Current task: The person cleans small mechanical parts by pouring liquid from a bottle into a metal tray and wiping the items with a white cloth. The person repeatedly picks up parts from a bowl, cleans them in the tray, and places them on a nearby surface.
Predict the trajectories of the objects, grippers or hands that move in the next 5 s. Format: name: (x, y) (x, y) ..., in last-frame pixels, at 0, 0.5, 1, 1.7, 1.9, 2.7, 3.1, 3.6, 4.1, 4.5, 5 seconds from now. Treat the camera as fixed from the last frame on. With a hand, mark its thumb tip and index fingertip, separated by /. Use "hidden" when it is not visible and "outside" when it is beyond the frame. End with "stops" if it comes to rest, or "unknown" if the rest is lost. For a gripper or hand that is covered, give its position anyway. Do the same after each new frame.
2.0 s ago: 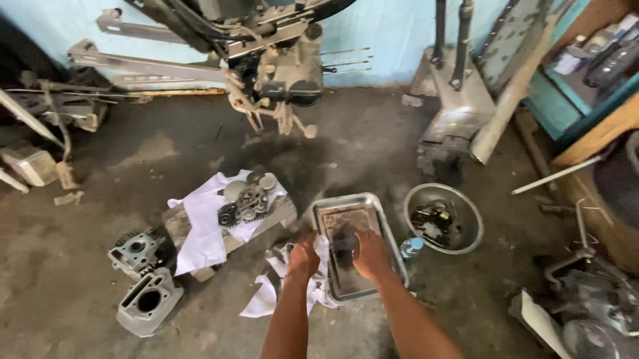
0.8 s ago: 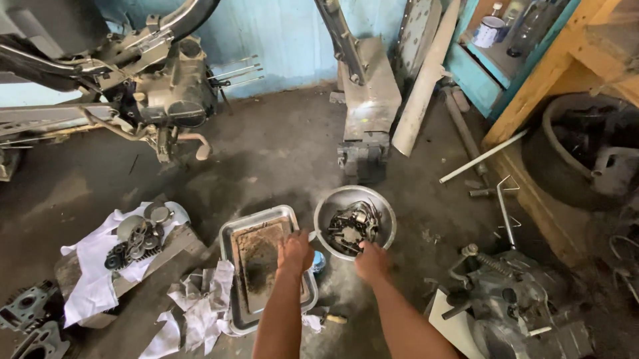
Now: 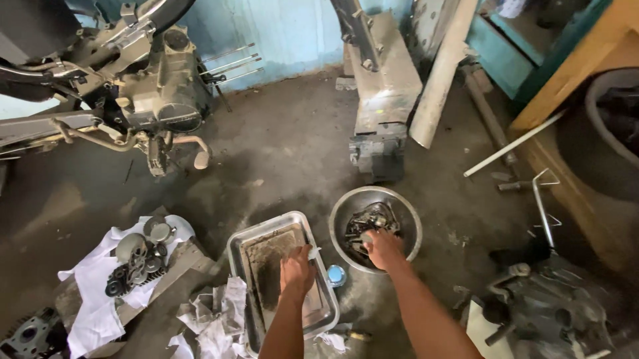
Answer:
clear plastic bottle with blue cap: (335, 276) (335, 276) (335, 276) (335, 276) (335, 276) (335, 276) (335, 276) (352, 278) (316, 263) (306, 267) (307, 267)
small white cloth scrap: (313, 253) (311, 253) (311, 257) (299, 256) (296, 255) hidden hidden hidden hidden hidden hidden
thin metal bolt: hidden hidden hidden (341, 212) (319, 222) (277, 259) (290, 256) (296, 257) (291, 260) stops
left hand: (312, 266)/(313, 247) (307, 262)/(308, 251) (317, 254)/(309, 256) (300, 255)/(298, 254) (303, 256)/(295, 249) (269, 273)/(270, 264) (286, 267)/(284, 260) (292, 268)/(287, 260) (290, 267)/(279, 264) (289, 270)/(280, 271) (287, 274)/(284, 272)
right hand: (365, 242)/(368, 234) (365, 245)/(360, 233) (368, 240)/(368, 237) (342, 221)/(343, 217) (320, 232)/(321, 226) (301, 252)/(303, 247) (335, 290)/(342, 253) (345, 287)/(356, 264) (317, 274)/(322, 245) (316, 270)/(299, 253) (319, 266)/(298, 253)

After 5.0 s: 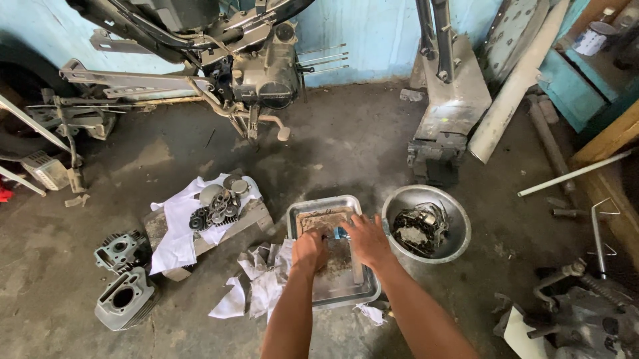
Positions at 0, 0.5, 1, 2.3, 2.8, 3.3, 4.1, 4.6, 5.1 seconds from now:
clear plastic bottle with blue cap: (349, 232) (350, 234) (367, 234) (385, 249) stops
small white cloth scrap: hidden hidden hidden hidden hidden (325, 231) (345, 220) (331, 232) (328, 231)
thin metal bolt: (329, 235) (328, 237) (325, 237) (329, 235) (330, 235) (326, 219) (327, 221) hidden hidden
left hand: (325, 243)/(322, 241) (325, 243)/(318, 243) (322, 242)/(319, 240) (325, 239)/(321, 236) (322, 240)/(324, 235) (323, 224)/(322, 221) (322, 226)/(322, 222) (324, 232)/(328, 232) (320, 232)/(325, 236)
right hand: (356, 238)/(341, 222) (361, 242)/(343, 221) (365, 245)/(352, 223) (380, 257)/(387, 237) (381, 252)/(390, 238) (338, 246)/(337, 234) (347, 226)/(351, 219) (336, 233)/(327, 231) (333, 234)/(328, 231)

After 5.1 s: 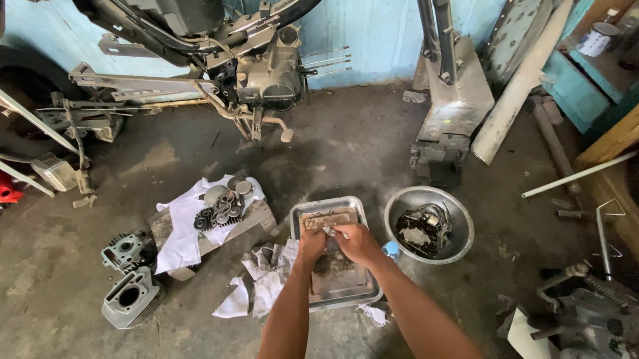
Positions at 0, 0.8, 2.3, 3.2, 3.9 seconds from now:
small white cloth scrap: (332, 232) (344, 247) (361, 225) (345, 234) (353, 242)
left hand: (324, 233)/(329, 238) (332, 238)/(336, 237) (320, 233)/(320, 241) (348, 234)/(346, 236) (347, 232)/(346, 226)
right hand: (337, 235)/(332, 232) (341, 235)/(342, 235) (364, 216)/(366, 219) (347, 237)/(349, 236) (352, 223)/(353, 231)

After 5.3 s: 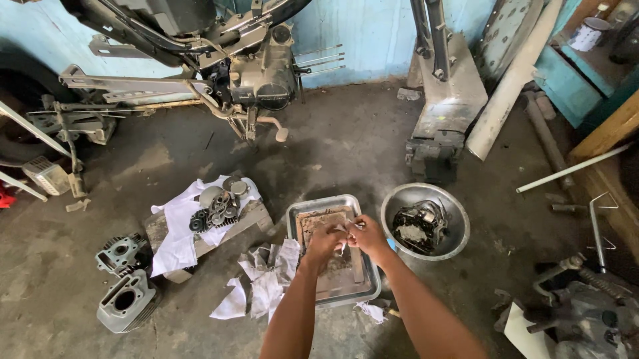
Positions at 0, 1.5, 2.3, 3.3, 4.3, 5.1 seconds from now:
small white cloth scrap: (350, 230) (337, 235) (340, 239) (336, 235) (345, 242) (359, 241)
thin metal bolt: (341, 229) (328, 227) hidden hidden (336, 237) (347, 235)
left hand: (349, 236)/(343, 227) (331, 238)/(332, 232) (337, 232)/(337, 233) (329, 220)/(336, 220) (336, 229)/(336, 232) (342, 232)/(340, 226)
right hand: (348, 222)/(353, 223) (338, 234)/(339, 222) (345, 228)/(345, 223) (337, 228)/(342, 225) (343, 237)/(343, 232) (357, 231)/(360, 228)

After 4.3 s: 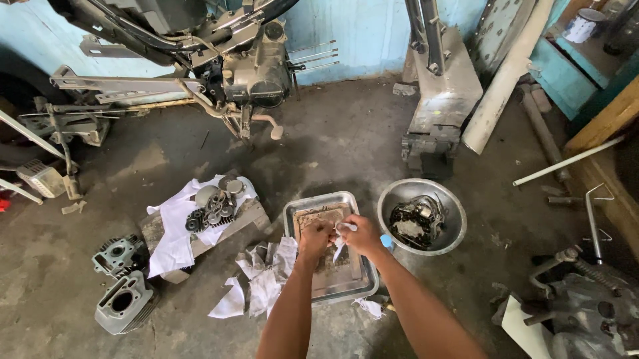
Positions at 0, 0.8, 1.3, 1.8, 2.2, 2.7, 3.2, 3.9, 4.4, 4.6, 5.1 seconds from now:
small white cloth scrap: (341, 236) (356, 235) (340, 238) (333, 220) (343, 226) (346, 229) (347, 233) (331, 226) (337, 229) (336, 229) (348, 225)
thin metal bolt: (332, 231) (344, 230) (336, 221) hidden hidden hidden hidden hidden (347, 224) stops
left hand: (332, 224)/(333, 227) (339, 226)/(336, 221) (340, 229)/(334, 219) (324, 220)/(323, 212) (345, 228)/(343, 224) (345, 226)/(344, 221) (348, 231)/(346, 225) (339, 224)/(332, 220) (337, 225)/(334, 224) (336, 223)/(335, 222) (353, 227)/(348, 220)
right hand: (340, 231)/(340, 227) (353, 225)/(356, 222) (343, 226)/(342, 223) (344, 229)/(344, 229) (347, 220)/(344, 232) (350, 217)/(345, 229) (349, 217)/(347, 235) (340, 232)/(341, 221) (345, 226)/(345, 221) (352, 221)/(351, 221) (355, 218)/(356, 232)

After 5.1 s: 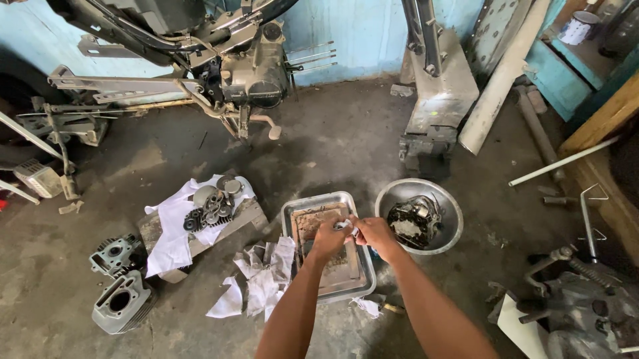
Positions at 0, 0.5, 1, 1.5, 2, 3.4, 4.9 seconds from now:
small white cloth scrap: (345, 226) (339, 231) (344, 234) (349, 238) (350, 239) hidden hidden
thin metal bolt: (345, 225) (348, 225) (344, 228) (341, 232) (344, 233) (333, 235) (267, 258)
white rag piece: hidden hidden hidden hidden hidden (288, 252) (254, 254)
left hand: (350, 228)/(346, 221) (337, 227)/(336, 220) (342, 230)/(338, 226) (347, 238)/(346, 241) (348, 238)/(349, 235) (289, 249)/(274, 257) (262, 256)/(263, 257)
right hand: (353, 219)/(353, 233) (354, 213)/(350, 222) (348, 224)/(346, 227) (350, 217)/(350, 231) (350, 222)/(352, 237) (338, 222)/(335, 231) (264, 261)/(266, 259)

